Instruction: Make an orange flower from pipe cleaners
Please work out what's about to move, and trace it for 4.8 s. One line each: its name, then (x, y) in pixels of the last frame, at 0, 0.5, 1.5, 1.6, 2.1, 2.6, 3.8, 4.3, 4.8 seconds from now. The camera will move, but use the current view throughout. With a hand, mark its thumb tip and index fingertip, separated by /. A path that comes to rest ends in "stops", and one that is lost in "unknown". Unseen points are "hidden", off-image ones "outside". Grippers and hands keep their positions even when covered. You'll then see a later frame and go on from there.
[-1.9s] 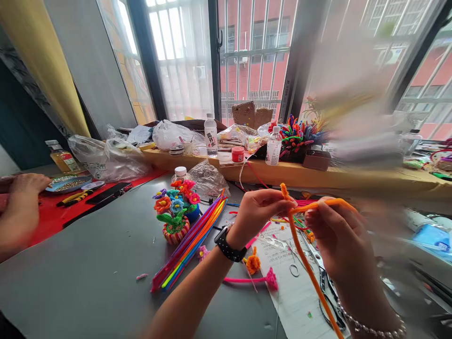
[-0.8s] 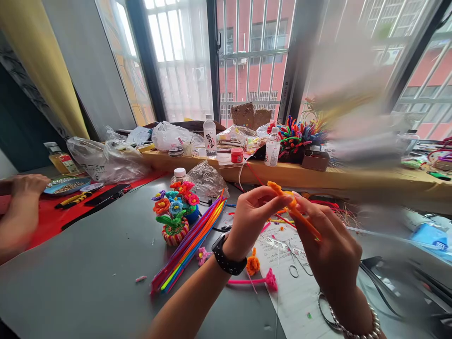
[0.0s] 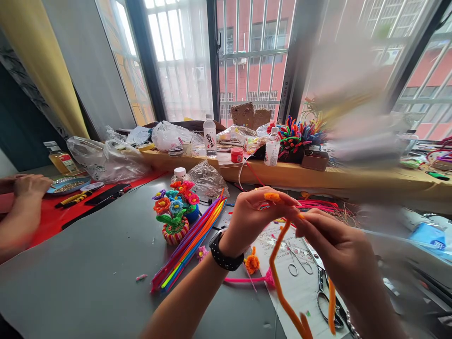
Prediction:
twisted orange pipe cleaner: (292, 214) (285, 207) (308, 213) (310, 214) (298, 205) (300, 204) (291, 210) (282, 202) (291, 214)
left hand: (298, 209)/(298, 209) (295, 204)/(292, 199) (306, 216)/(307, 208) (306, 214)/(304, 208) (297, 204)/(293, 205) (299, 208)/(297, 206) (294, 209)/(290, 209) (285, 196)/(280, 198) (300, 211)/(289, 208)
right hand: (295, 222)/(291, 230) (287, 224)/(293, 215) (315, 211)/(316, 220) (317, 212)/(318, 220) (305, 219)/(317, 202) (304, 219)/(301, 202) (296, 221)/(284, 209) (291, 220)/(285, 202) (296, 222)/(295, 220)

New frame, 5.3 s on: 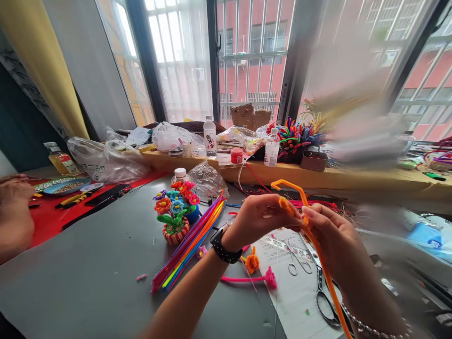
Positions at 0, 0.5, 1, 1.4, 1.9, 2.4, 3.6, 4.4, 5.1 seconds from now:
twisted orange pipe cleaner: (304, 220) (294, 203) (291, 206) (286, 214) (284, 216) (297, 211) (290, 210) (276, 199) (286, 202)
left hand: (304, 221)/(298, 219) (290, 200)/(288, 201) (288, 204)/(291, 203) (291, 208)/(288, 207) (289, 203)/(280, 207) (292, 209)/(283, 208) (295, 204)/(291, 207) (282, 194)/(275, 203) (285, 198)/(286, 199)
right hand: (305, 211)/(305, 220) (296, 217)/(298, 198) (297, 216)/(288, 203) (291, 220)/(281, 216) (291, 226)/(284, 214) (302, 211)/(301, 217) (316, 211)/(309, 214) (355, 194)/(352, 188) (383, 209)/(381, 192)

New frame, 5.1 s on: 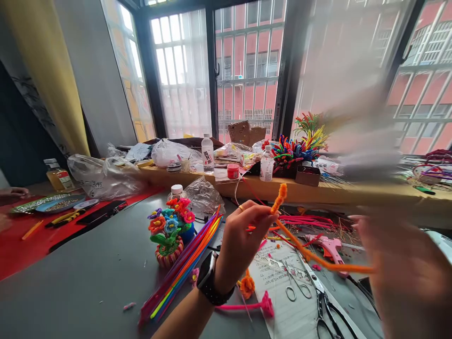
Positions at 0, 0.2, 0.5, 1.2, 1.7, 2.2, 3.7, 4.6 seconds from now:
twisted orange pipe cleaner: (278, 222) (282, 230) (288, 243) (292, 246) (281, 257) (284, 226) (273, 216) (291, 238)
left hand: (276, 219)/(278, 219) (281, 230)/(287, 223) (295, 241)/(292, 224) (289, 246)/(291, 248) (284, 262)/(282, 270) (280, 230)/(290, 230) (272, 220)/(274, 224) (284, 240)/(282, 245)
right hand: (368, 230)/(366, 213) (353, 238)/(340, 223) (290, 255)/(290, 236) (288, 250)/(284, 260) (287, 261)/(284, 267) (287, 235)/(286, 233) (295, 246)/(294, 249) (297, 232)/(296, 246)

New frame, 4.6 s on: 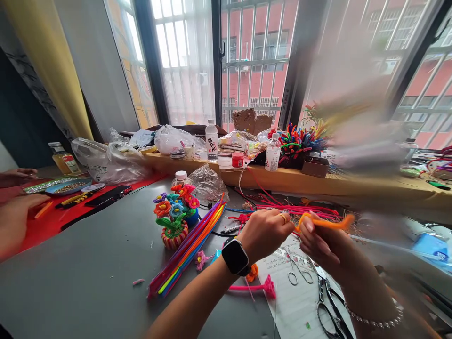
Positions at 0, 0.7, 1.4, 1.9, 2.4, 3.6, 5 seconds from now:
twisted orange pipe cleaner: (298, 226) (291, 226) (294, 229) (296, 221) (286, 203) (305, 234) (292, 206)
left hand: (290, 228)/(287, 233) (293, 233)/(296, 237) (299, 238)/(301, 241) (292, 224)/(296, 226) (286, 210)/(287, 218) (296, 232)/(301, 237) (290, 213)/(293, 217)
right hand: (307, 220)/(305, 234) (298, 238)/(292, 224) (305, 240)/(295, 227) (298, 231)/(295, 222) (309, 227)/(297, 212) (316, 215)/(318, 219) (296, 215)/(290, 216)

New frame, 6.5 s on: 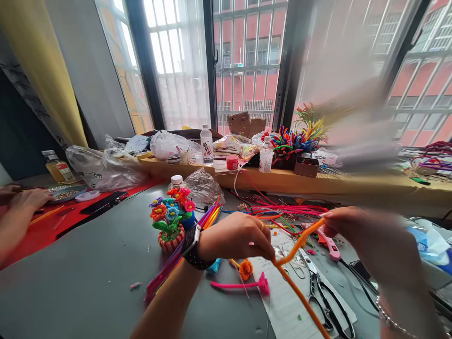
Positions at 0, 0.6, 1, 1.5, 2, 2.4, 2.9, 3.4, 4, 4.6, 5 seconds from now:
twisted orange pipe cleaner: (278, 264) (263, 191) (256, 193) (276, 236) (279, 249) (277, 201) (271, 205) (287, 266) (256, 191) (279, 241) (284, 223)
left hand: (271, 254)/(277, 264) (257, 198)/(259, 199) (251, 195)/(253, 196) (260, 223)/(267, 229) (277, 247)/(275, 249) (268, 205)/(266, 206) (269, 207)/(270, 206) (280, 257)/(283, 265) (252, 192)/(252, 194) (275, 237)/(277, 239) (276, 224)/(279, 224)
right hand: (330, 221)/(323, 221) (290, 218)/(286, 220) (287, 239)/(285, 248) (325, 240)/(318, 246) unknown

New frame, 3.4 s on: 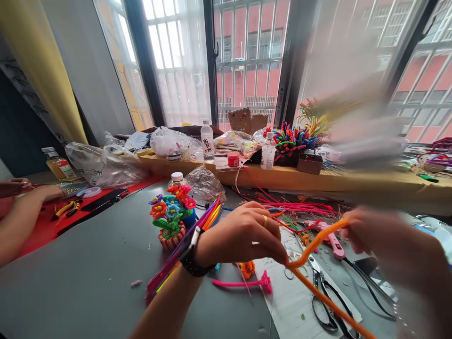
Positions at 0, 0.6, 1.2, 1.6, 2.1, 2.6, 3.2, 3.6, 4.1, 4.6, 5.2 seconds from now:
twisted orange pipe cleaner: (292, 266) (258, 188) (283, 240) (288, 222) (270, 210) (279, 252) (294, 244) (269, 192) (286, 222) (315, 258) (280, 204)
left hand: (285, 257)/(288, 266) (254, 190)/(254, 191) (279, 236)/(280, 238) (280, 223)/(284, 223) (267, 208)/(269, 209) (270, 245)/(276, 250) (282, 243)/(289, 247) (263, 194)/(263, 194) (277, 216)/(284, 219) (302, 250)/(307, 254) (269, 201)/(275, 201)
right hand: (345, 219)/(337, 231) (281, 227)/(284, 238) (329, 215)/(324, 232) (290, 220)/(291, 232) (293, 242)/(298, 257) (324, 221)/(332, 246) (296, 212)/(299, 228) (284, 236)/(298, 252) (321, 223)/(328, 249) (310, 226)/(318, 248) (287, 255)/(309, 279)

